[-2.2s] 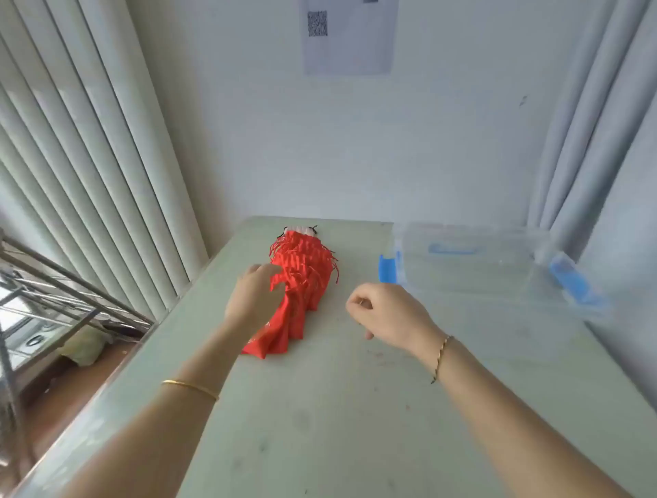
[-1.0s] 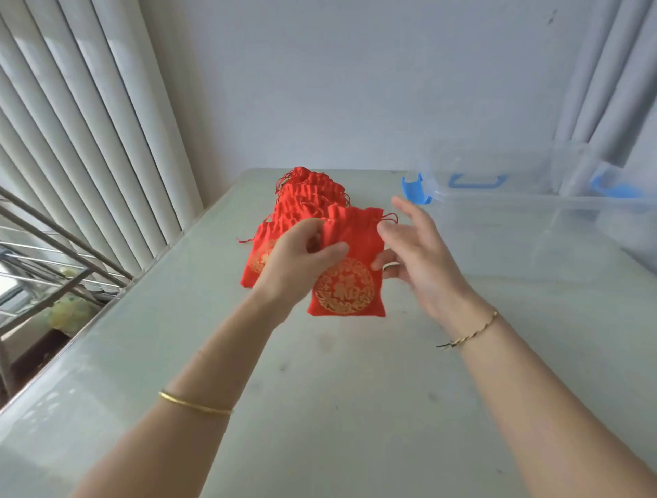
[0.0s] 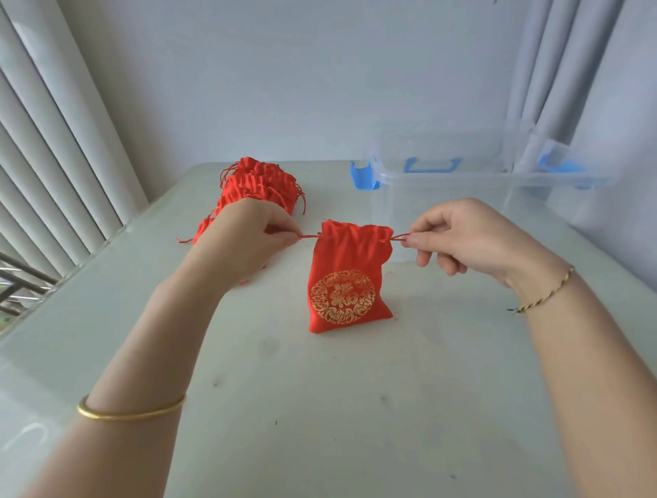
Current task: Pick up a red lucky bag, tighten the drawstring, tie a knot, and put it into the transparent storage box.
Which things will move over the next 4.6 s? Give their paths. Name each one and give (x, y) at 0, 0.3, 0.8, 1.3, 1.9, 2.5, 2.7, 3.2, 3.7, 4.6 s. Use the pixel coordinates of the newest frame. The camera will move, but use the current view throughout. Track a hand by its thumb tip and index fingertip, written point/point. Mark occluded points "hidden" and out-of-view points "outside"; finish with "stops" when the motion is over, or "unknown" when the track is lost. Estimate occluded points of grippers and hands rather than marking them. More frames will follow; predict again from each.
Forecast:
red drawstring lucky bag with gold emblem: (348, 278) (348, 280) (360, 251) (355, 286) (360, 283) (370, 295) (354, 291) (363, 282) (357, 269) (351, 289)
left hand: (293, 232)/(303, 236) (283, 221)/(286, 230) (256, 189)/(245, 206) (388, 206)/(396, 204) (357, 180)/(369, 182) (366, 197)/(392, 171) (361, 191)/(387, 159) (348, 188)/(360, 186) (325, 188)/(321, 199) (360, 206)/(359, 213)
right hand: (406, 238)/(407, 245) (416, 238)/(422, 249) (460, 216)/(474, 227) (399, 151)/(394, 175) (401, 172)/(413, 200) (372, 195)/(355, 205) (367, 207)/(355, 212) (401, 172)/(408, 200) (402, 196)/(415, 215) (377, 216)/(371, 206)

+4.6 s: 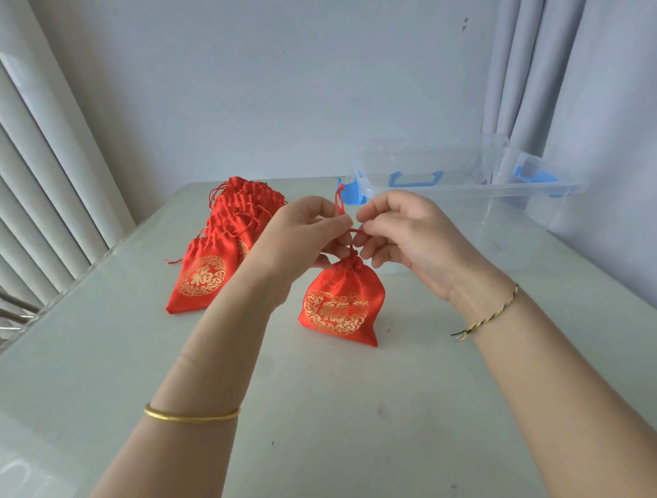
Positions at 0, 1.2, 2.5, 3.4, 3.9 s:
red drawstring lucky bag with gold emblem: (343, 302) (338, 297) (352, 286) (403, 143) (375, 215)
left hand: (348, 220)/(347, 227) (313, 201)/(311, 190) (329, 218)/(334, 225) (336, 165)/(363, 161) (330, 168)/(348, 155)
right hand: (366, 229)/(359, 220) (348, 232)/(348, 238) (380, 239)/(379, 240) (395, 99)/(404, 104) (377, 179)/(371, 176)

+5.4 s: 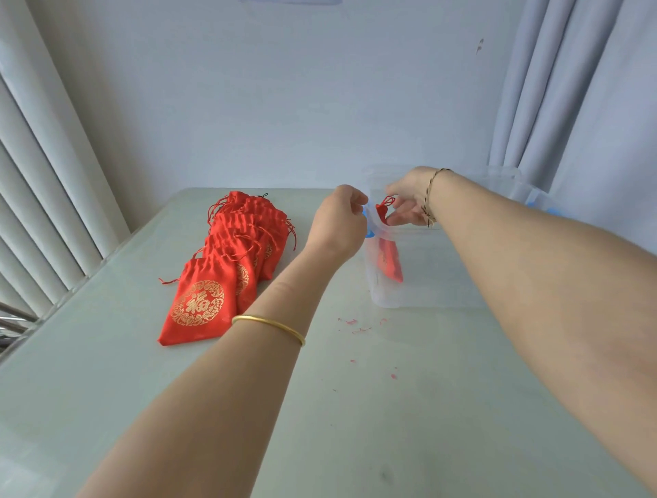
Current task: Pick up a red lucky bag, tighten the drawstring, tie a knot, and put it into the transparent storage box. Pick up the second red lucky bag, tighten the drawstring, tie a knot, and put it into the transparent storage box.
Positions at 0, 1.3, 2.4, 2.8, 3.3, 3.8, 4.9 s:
red drawstring lucky bag with gold emblem: (387, 246) (390, 273) stops
red drawstring lucky bag with gold emblem: (199, 300) (197, 312) (333, 346) (334, 345) (354, 346) (345, 318) (352, 371)
left hand: (348, 212)/(361, 196) (174, 310)/(168, 300) (328, 286)/(329, 282) (327, 288)/(335, 287) (298, 277)/(307, 281) (259, 264)/(249, 277) (370, 269)/(377, 282)
right hand: (387, 192)/(389, 200) (268, 291)/(266, 296) (401, 294)/(387, 288) (401, 300)/(403, 304) (414, 283)/(420, 296) (433, 253)/(450, 274) (383, 247)/(372, 286)

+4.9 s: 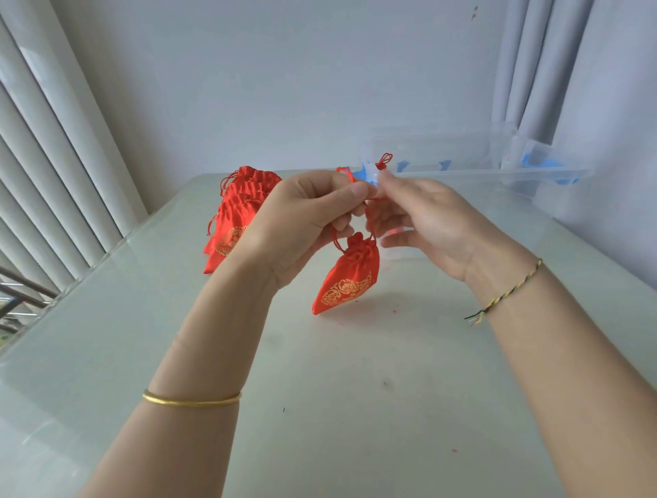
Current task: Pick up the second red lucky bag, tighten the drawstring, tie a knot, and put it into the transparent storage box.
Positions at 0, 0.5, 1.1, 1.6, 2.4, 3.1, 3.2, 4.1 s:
red drawstring lucky bag with gold emblem: (349, 276) (358, 274) (342, 288) (362, 259) (355, 276) (360, 270) (359, 271) (364, 257)
left hand: (363, 190)/(370, 204) (359, 202)/(365, 188) (357, 192)/(374, 162) (317, 182)/(339, 186) (376, 233)/(377, 241) (350, 219)/(348, 226) (346, 218)/(345, 225) (366, 217)/(365, 206)
right hand: (374, 175)/(366, 210) (400, 152)/(383, 187) (357, 207)/(349, 212) (399, 166)/(409, 197) (386, 171)/(388, 197) (347, 233)/(359, 223) (345, 235)/(351, 225) (363, 214)/(367, 217)

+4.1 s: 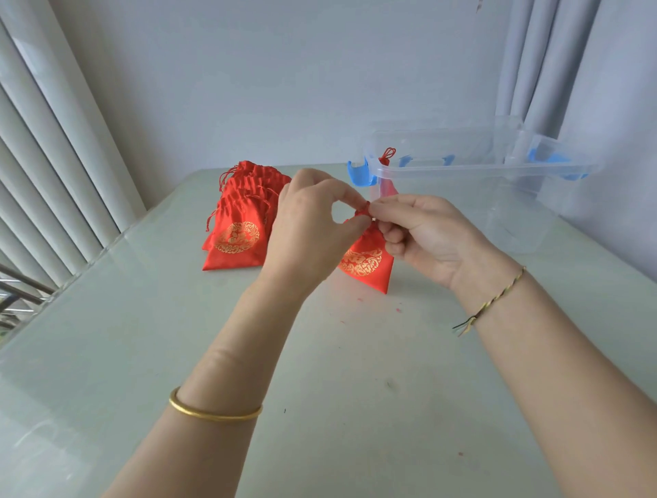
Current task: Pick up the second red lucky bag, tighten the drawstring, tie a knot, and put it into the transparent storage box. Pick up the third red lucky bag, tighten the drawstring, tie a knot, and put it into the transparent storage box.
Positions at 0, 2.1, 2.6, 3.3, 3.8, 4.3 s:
red drawstring lucky bag with gold emblem: (368, 255) (404, 202) (423, 209) stops
red drawstring lucky bag with gold emblem: (236, 235) (236, 235) (232, 230) (324, 251) (370, 263) (365, 263)
left hand: (369, 213)/(368, 202) (331, 154)/(345, 140) (267, 236)/(234, 227) (328, 242)/(326, 241) (341, 229)/(344, 230) (319, 226)/(324, 229)
right hand: (366, 210)/(370, 213) (404, 168)/(407, 161) (344, 148)/(325, 132) (332, 234)/(322, 228) (395, 232)/(385, 219) (413, 211)/(412, 231)

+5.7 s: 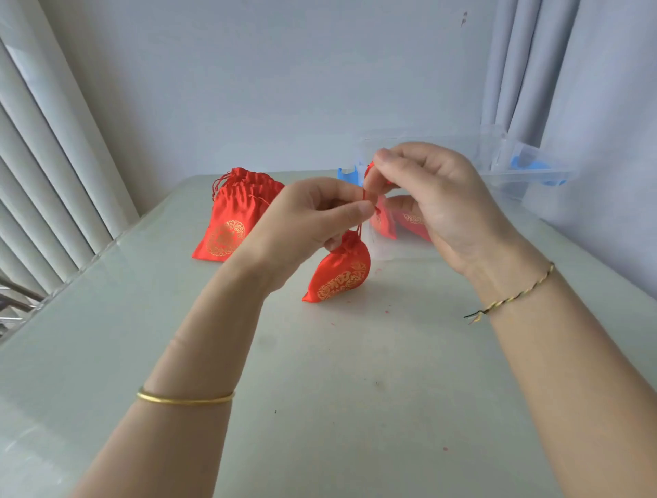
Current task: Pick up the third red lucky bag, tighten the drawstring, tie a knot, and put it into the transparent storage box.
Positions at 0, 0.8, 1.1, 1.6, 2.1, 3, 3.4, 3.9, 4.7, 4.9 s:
red drawstring lucky bag with gold emblem: (341, 270) (351, 278) (356, 282) (351, 285) (356, 268) (340, 298) (337, 295) (342, 284) (360, 263) (355, 277)
left hand: (366, 208)/(372, 213) (359, 209)/(367, 197) (357, 208)/(382, 187) (348, 199)/(363, 188) (294, 186)/(297, 229) (352, 219)/(357, 230) (339, 213)/(338, 218) (328, 201)/(324, 185) (332, 208)/(331, 212) (332, 217)/(335, 222)
right hand: (371, 154)/(368, 185) (370, 226)/(381, 254) (359, 201)/(344, 211) (366, 198)/(363, 211) (402, 193)/(424, 212) (368, 213)/(361, 214) (333, 234)/(345, 222) (354, 220)/(356, 226) (383, 206)/(388, 208) (391, 220)/(393, 224)

